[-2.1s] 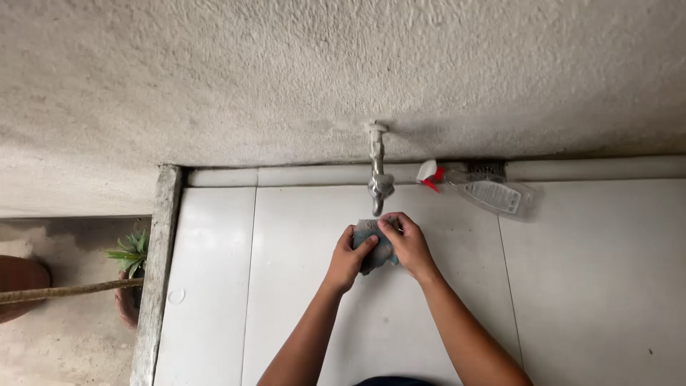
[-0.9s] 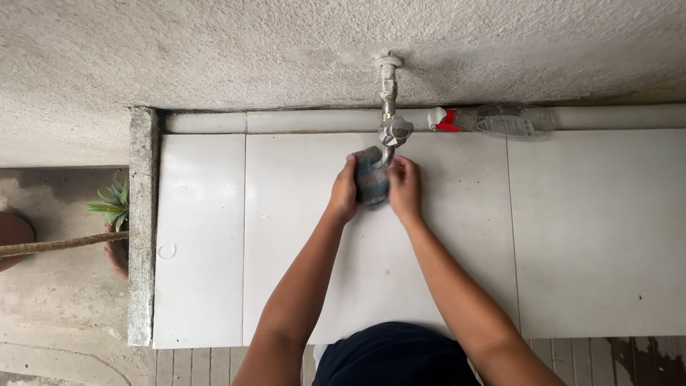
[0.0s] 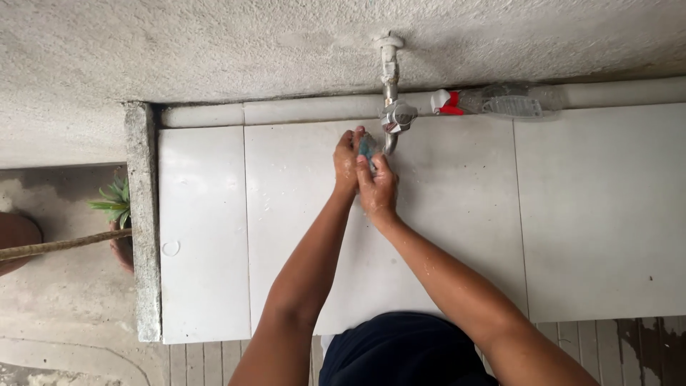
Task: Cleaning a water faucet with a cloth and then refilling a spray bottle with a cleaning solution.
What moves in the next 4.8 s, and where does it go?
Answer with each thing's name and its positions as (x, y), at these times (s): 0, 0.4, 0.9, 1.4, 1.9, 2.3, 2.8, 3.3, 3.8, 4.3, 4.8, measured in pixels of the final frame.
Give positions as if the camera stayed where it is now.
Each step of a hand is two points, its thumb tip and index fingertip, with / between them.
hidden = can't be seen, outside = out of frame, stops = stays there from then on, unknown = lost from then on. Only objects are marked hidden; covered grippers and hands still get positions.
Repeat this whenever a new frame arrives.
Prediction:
blue and grey striped cloth: (367, 150) (379, 159) (377, 169) (359, 154) (365, 156) (363, 152) (377, 178) (383, 176) (370, 157) (377, 175) (382, 177)
left hand: (361, 129)/(363, 141) (345, 138)/(347, 128) (369, 138)/(375, 148) (352, 129)/(360, 142) (347, 128)/(359, 143) (344, 125)/(354, 141) (369, 135)/(373, 154) (371, 143)/(375, 155) (358, 131)/(363, 154) (353, 147)/(358, 162) (368, 166)/(370, 162)
right hand: (360, 157)/(367, 161) (399, 143)/(382, 138) (376, 129)/(372, 143) (363, 143)/(359, 153) (386, 151)/(375, 156) (377, 145)/(370, 147) (377, 146)/(372, 156) (383, 131)/(377, 148) (372, 162)/(367, 169) (389, 153)/(385, 156) (403, 159)/(401, 148)

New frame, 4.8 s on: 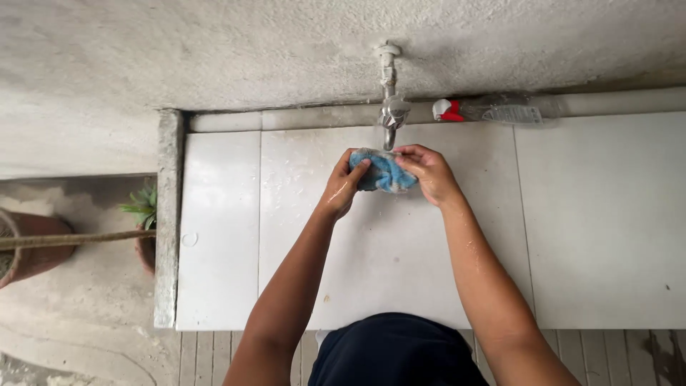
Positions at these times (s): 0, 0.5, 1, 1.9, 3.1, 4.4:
blue and grey striped cloth: (382, 172) (385, 172) (384, 179) (385, 175) (359, 188) (365, 184)
left hand: (368, 160)/(370, 158) (359, 158)/(360, 148) (340, 156)/(339, 144) (377, 202)/(363, 174) (354, 183)/(337, 159) (351, 185)/(341, 161)
right hand: (401, 155)/(399, 145) (405, 152)/(401, 158) (396, 159)/(404, 158) (352, 201)/(340, 184) (335, 188)/(325, 164) (320, 190)/(317, 159)

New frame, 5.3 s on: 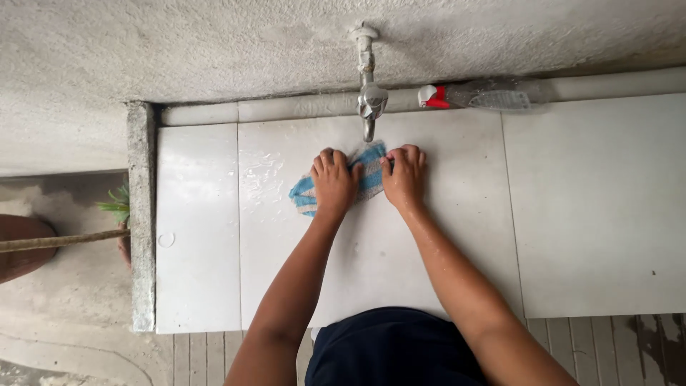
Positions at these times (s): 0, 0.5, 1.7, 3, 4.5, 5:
blue and grey striped cloth: (348, 181) (355, 164) (374, 178) (364, 152) (373, 168) (360, 172)
left hand: (359, 165)/(341, 157) (339, 128)/(353, 143) (343, 138)/(350, 166) (328, 118)/(350, 123) (363, 136)/(373, 145) (357, 137)/(365, 153)
right hand: (380, 159)/(389, 154) (355, 149)/(362, 145) (370, 140)/(369, 160) (381, 138)/(374, 141) (371, 121)/(364, 136) (365, 140)/(365, 156)

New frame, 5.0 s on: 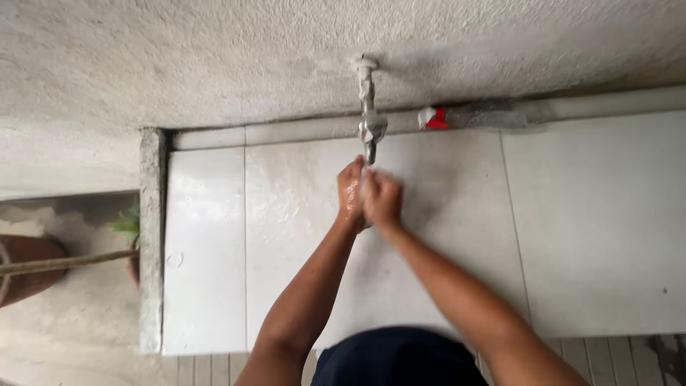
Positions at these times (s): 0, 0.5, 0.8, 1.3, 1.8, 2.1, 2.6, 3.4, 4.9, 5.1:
blue and grey striped cloth: (363, 193) (393, 192) (375, 181) (362, 179) (368, 187) (353, 184) (367, 182) (363, 192) (376, 210) (388, 216)
left hand: (360, 160)/(368, 175) (384, 166)/(392, 180) (359, 162)/(357, 156) (347, 151)/(366, 161) (351, 166)/(366, 170) (343, 161)/(356, 170) (351, 163)/(364, 162) (348, 165)/(360, 182) (375, 208)/(370, 186) (368, 212)/(356, 207)
right hand: (368, 163)/(368, 178) (412, 140)/(402, 149) (402, 160)/(390, 164) (344, 204)/(347, 210) (372, 147)/(371, 163) (360, 165)/(359, 179) (372, 153)/(369, 143) (358, 151)/(361, 170) (386, 207)/(391, 192) (405, 211)/(411, 190)

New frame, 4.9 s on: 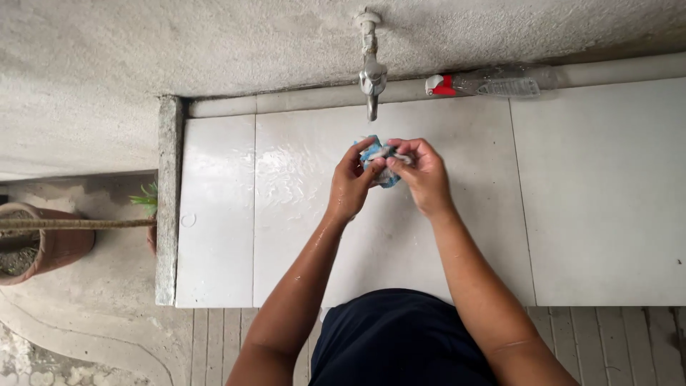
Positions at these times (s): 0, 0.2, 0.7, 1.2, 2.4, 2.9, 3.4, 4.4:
blue and grey striped cloth: (383, 164) (392, 165) (373, 178) (414, 191) (382, 163) (391, 174) (392, 161) (390, 169)
left hand: (381, 159)/(377, 142) (374, 160)/(362, 156) (337, 143)/(350, 130) (404, 198)/(381, 145) (345, 130)/(343, 125) (371, 171)/(362, 147) (378, 172)/(355, 140) (382, 176)/(357, 138)
right hand: (392, 161)/(398, 148) (409, 159)/(416, 139) (414, 189)/(411, 183) (424, 161)/(423, 139) (405, 138)/(414, 137) (381, 174)/(376, 155) (344, 165)/(334, 143) (341, 168)/(333, 145)

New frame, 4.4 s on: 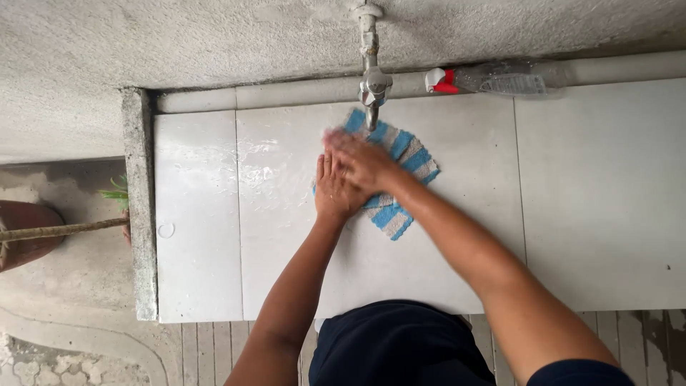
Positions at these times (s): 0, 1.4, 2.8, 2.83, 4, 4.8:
blue and grey striped cloth: (384, 172) (378, 168) (379, 163) (381, 163) (367, 138) (388, 135)
left hand: (375, 179)/(347, 138) (368, 146)/(357, 123) (383, 163)/(339, 118) (384, 163)/(338, 117) (322, 127)/(350, 119) (363, 115)/(382, 119)
right hand: (331, 171)/(321, 144) (407, 155)/(415, 151) (358, 132)/(366, 98) (368, 124)/(377, 93) (370, 149)/(364, 149) (382, 114)/(373, 117)

